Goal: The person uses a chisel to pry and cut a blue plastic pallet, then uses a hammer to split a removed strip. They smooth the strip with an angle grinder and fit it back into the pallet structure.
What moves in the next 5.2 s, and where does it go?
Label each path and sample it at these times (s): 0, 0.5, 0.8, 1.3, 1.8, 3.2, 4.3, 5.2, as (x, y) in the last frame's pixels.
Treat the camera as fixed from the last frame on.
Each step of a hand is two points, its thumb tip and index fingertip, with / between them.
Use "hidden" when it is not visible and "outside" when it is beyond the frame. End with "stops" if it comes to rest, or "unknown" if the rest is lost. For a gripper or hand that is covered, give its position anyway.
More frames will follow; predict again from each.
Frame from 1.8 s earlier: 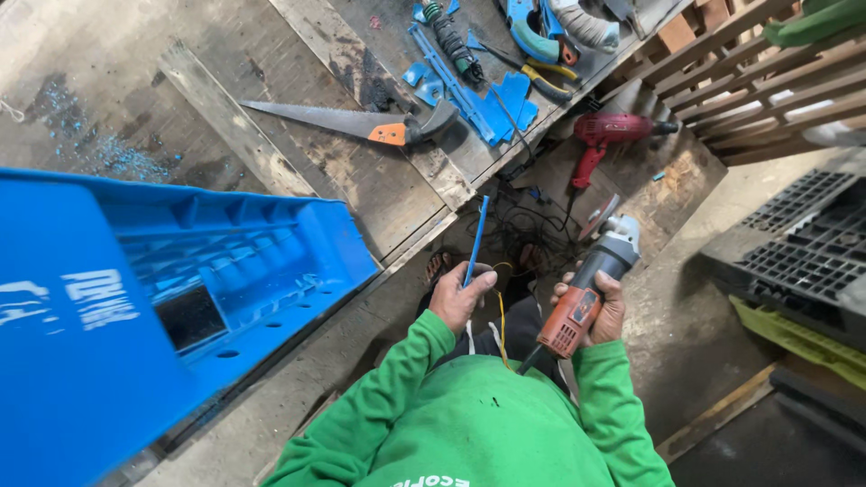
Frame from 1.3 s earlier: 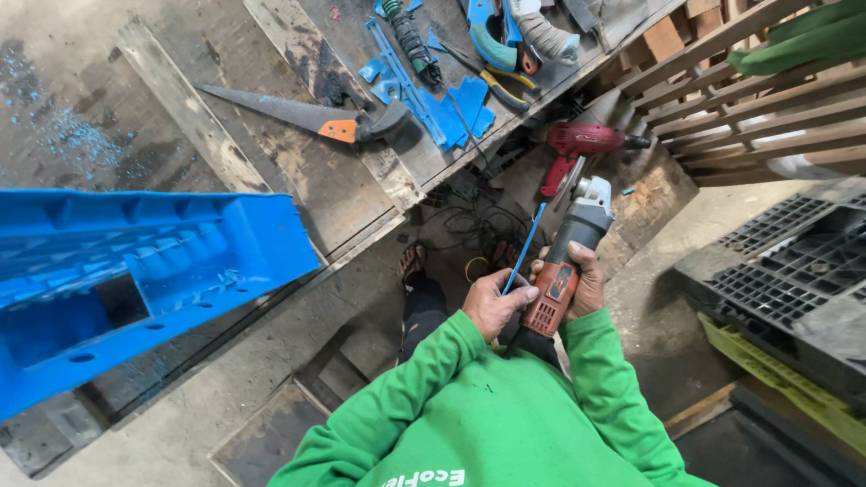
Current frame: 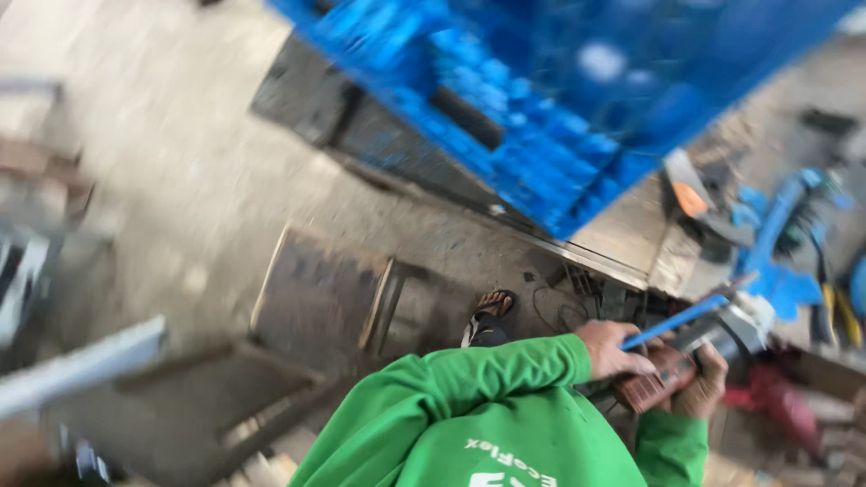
blue plastic strip: (670, 325) (737, 424) outside outside outside (675, 344) (595, 350) (358, 207)
orange and grey angle grinder: (693, 353) outside outside outside outside outside outside hidden
green-handled soldering iron: (807, 210) (807, 210) (807, 210) (807, 210) (807, 210) outside outside (537, 345)
left hand: (653, 370)/(644, 349) (720, 452)/(702, 440) outside outside outside (687, 344)/(679, 349) (599, 349)/(597, 352) (346, 224)/(352, 216)
right hand: (713, 342)/(687, 329) (785, 467)/(773, 461) outside outside outside outside outside (487, 388)/(508, 362)

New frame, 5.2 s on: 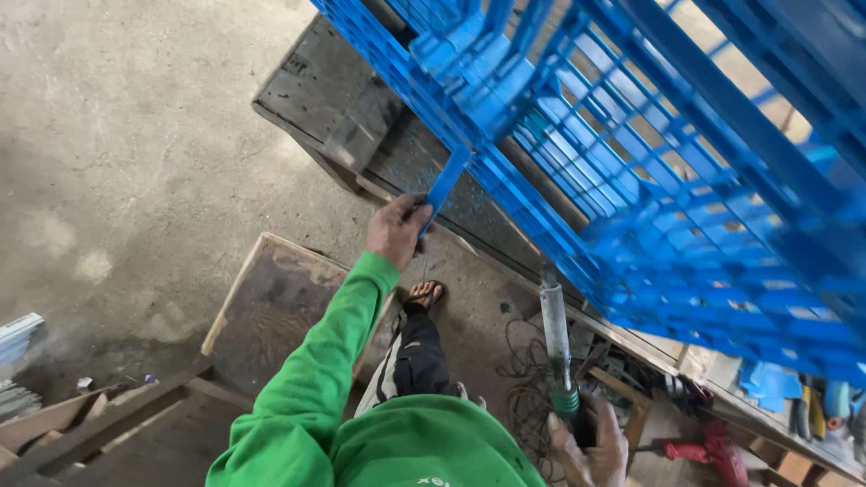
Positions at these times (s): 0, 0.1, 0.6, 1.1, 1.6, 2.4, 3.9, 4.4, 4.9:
blue plastic strip: (441, 193) (416, 158) (347, 90) (323, 103) (324, 68) (331, 65) (337, 74) (316, 89) (320, 91)
green-handled soldering iron: (562, 371) (539, 335) (455, 159) (438, 131) (442, 144) (425, 124) (438, 123) (446, 202) (428, 181)
left hand: (426, 209)/(428, 201) (404, 176)/(405, 173) (338, 113)/(343, 116) (315, 122)/(321, 129) (309, 83)/(313, 85) (314, 72)/(322, 73) (320, 82)/(326, 90) (318, 74)/(324, 91) (320, 75)/(320, 93)
right hand: (554, 415)/(575, 392) (524, 378)/(544, 358) (419, 181)/(434, 174) (403, 121)/(410, 132) (405, 136)/(424, 86) (378, 98)/(397, 61) (389, 97)/(406, 60) (376, 188)/(414, 165) (382, 176)/(409, 151)

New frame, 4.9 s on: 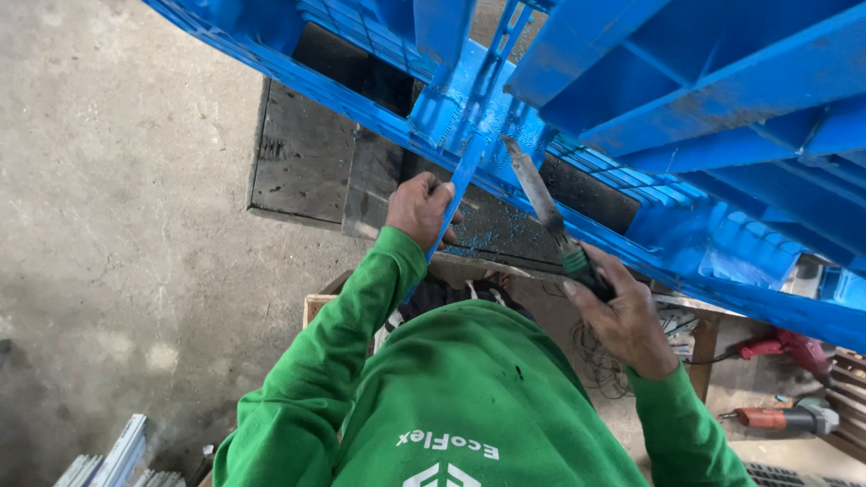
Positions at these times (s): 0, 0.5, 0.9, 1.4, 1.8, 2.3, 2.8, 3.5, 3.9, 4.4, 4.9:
blue plastic strip: (453, 200) (454, 203) (452, 189) (452, 182) (453, 179) (452, 179) (451, 175) stops
green-handled soldering iron: (564, 243) (562, 231) (558, 232) (567, 230) (568, 233) (558, 229) (556, 225) (563, 225) (562, 224) (562, 224) (573, 223)
left hand: (452, 185)/(450, 200) (453, 189)/(451, 204) (464, 186)/(450, 180) (457, 183)/(456, 187) (456, 183)/(447, 177) stops
right hand: (571, 289)/(581, 248) (578, 269)/(582, 230) (573, 267)/(577, 224) (579, 271)/(583, 229) (581, 268)/(584, 223) (572, 261)/(574, 215) (573, 261)/(571, 210) (580, 261)/(578, 210) (578, 262)/(577, 208) (578, 262)/(575, 208) (587, 259)/(587, 211)

